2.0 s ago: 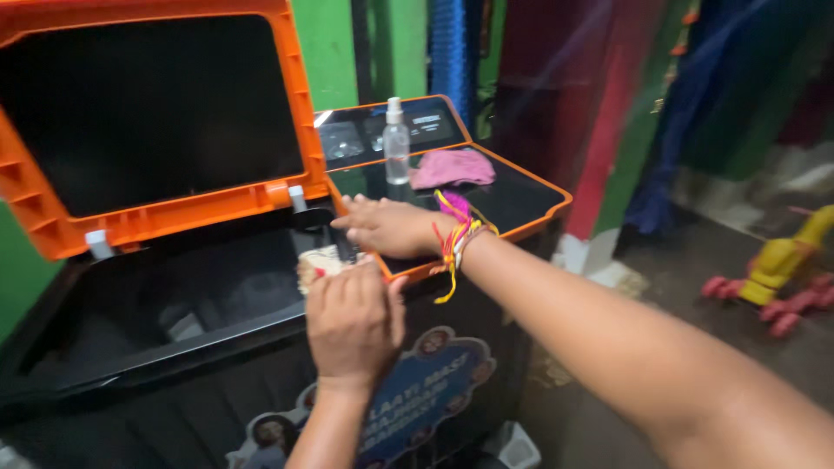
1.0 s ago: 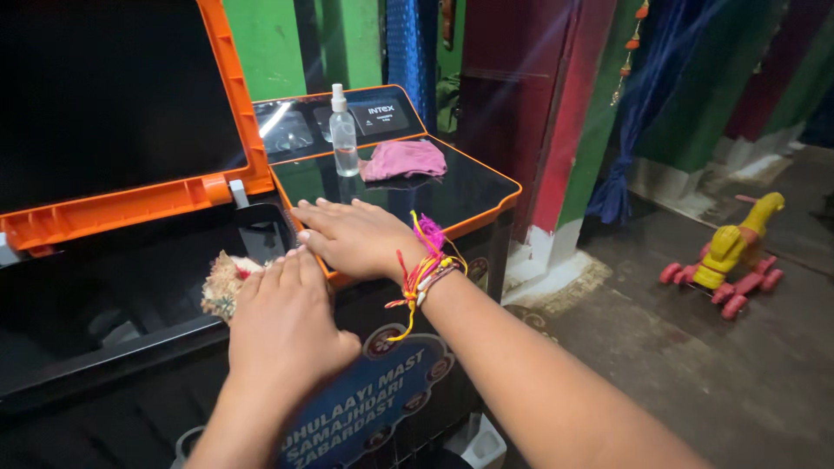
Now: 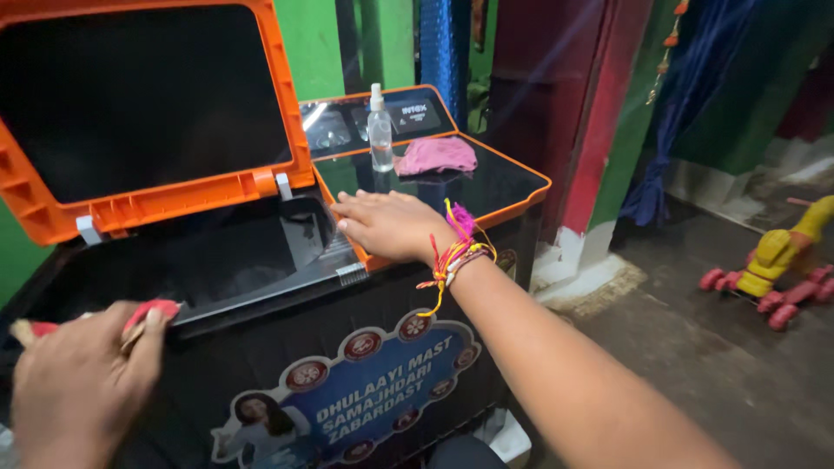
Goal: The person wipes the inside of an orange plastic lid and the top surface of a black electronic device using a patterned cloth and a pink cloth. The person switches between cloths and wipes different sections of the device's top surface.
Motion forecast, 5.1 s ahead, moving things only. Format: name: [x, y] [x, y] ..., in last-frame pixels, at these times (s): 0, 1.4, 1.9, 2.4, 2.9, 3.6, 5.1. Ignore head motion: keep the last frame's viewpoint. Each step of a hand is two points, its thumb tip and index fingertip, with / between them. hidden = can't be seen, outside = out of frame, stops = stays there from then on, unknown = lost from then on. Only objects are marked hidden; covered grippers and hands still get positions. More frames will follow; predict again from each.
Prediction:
red and cream patterned cloth: [104, 326] [159, 237] [207, 270] [216, 244] [173, 254] [190, 247] [204, 249]
left hand: [156, 313]/[137, 332] [169, 252]/[153, 231] [81, 273]/[24, 248] [94, 304]/[52, 273] [94, 305]/[50, 284] [95, 308]/[55, 288] [84, 313]/[47, 286]
right hand: [346, 226]/[339, 204] [170, 242]/[166, 226] [190, 215]/[189, 227] [217, 223]/[213, 223] [176, 223]/[173, 221] [233, 218]/[229, 216] [225, 208]/[226, 205]

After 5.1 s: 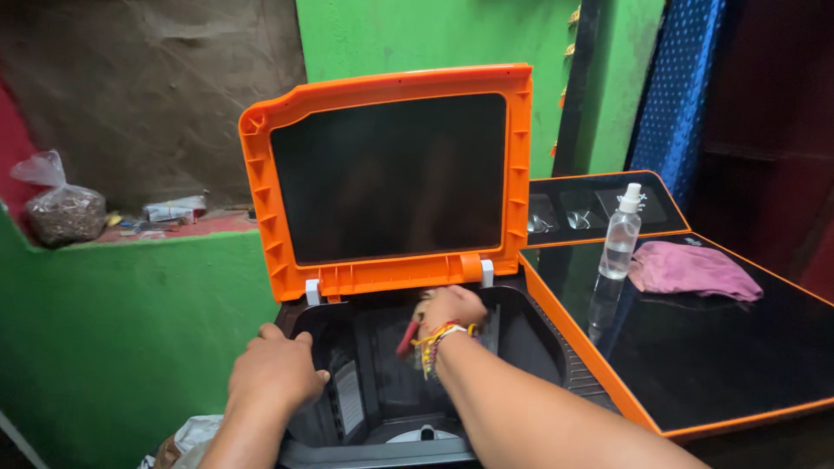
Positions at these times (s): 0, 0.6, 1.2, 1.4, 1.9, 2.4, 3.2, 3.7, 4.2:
red and cream patterned cloth: [416, 326] [351, 333] [341, 342] [401, 317] [417, 322] [408, 322] [320, 331] [333, 350] [360, 347]
left hand: [326, 381]/[301, 345] [319, 382]/[298, 355] [323, 382]/[303, 361] [324, 383]/[300, 363] [326, 384]/[302, 363] [333, 378]/[312, 360] [332, 370]/[313, 354] [318, 341]/[301, 302] [335, 313]/[335, 306]
right hand: [441, 288]/[441, 284] [363, 299]/[365, 298] [381, 297]/[378, 298] [445, 292]/[441, 287] [453, 287]/[446, 289] [444, 281]/[440, 290] [328, 322]/[329, 319] [343, 315]/[350, 319] [351, 305]/[348, 292]

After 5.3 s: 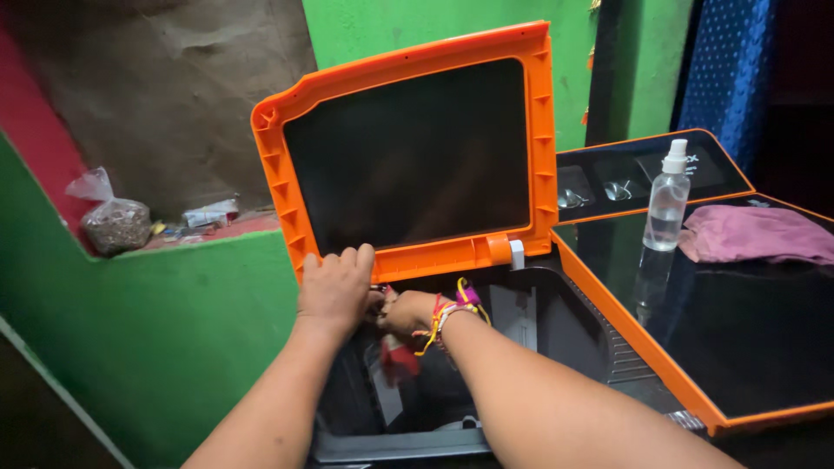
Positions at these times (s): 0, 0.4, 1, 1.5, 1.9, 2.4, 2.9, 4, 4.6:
red and cream patterned cloth: [391, 341] [348, 341] [340, 341] [343, 344] [303, 298] [340, 331] [345, 333] [342, 328] [339, 326]
left hand: [377, 302]/[366, 260] [317, 288]/[306, 243] [330, 310]/[316, 262] [329, 297]/[321, 262] [260, 270]/[266, 260] [339, 331]/[325, 298] [323, 315]/[325, 309] [325, 313]/[318, 303] [322, 315]/[318, 306]
right hand: [395, 332]/[383, 326] [346, 351]/[347, 347] [332, 359]/[334, 365] [344, 339]/[337, 330] [338, 311]/[325, 297] [362, 349]/[367, 353] [361, 371]/[366, 372] [368, 382]/[381, 386] [369, 380]/[375, 381]

